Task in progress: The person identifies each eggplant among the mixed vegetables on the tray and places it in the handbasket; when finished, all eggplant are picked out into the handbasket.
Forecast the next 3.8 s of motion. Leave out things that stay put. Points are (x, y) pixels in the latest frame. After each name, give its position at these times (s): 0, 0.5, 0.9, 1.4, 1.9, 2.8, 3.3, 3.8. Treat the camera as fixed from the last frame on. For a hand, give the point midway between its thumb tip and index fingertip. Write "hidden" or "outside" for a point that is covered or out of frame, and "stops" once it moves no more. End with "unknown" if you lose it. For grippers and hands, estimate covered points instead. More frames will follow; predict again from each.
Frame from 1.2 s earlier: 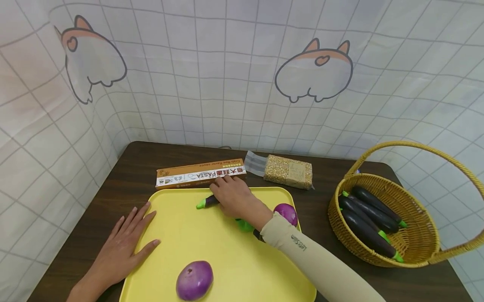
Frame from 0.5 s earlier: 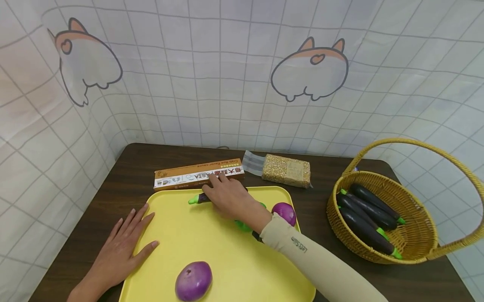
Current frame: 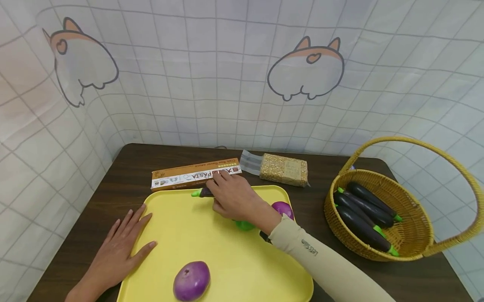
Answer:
dark purple eggplant with green stem: (216, 191) (236, 191) (257, 188) (293, 186) (329, 191) (382, 191) (398, 211) hidden
right hand: (216, 191) (230, 191) (251, 187) (283, 185) (316, 189) (367, 189) (388, 196) unknown

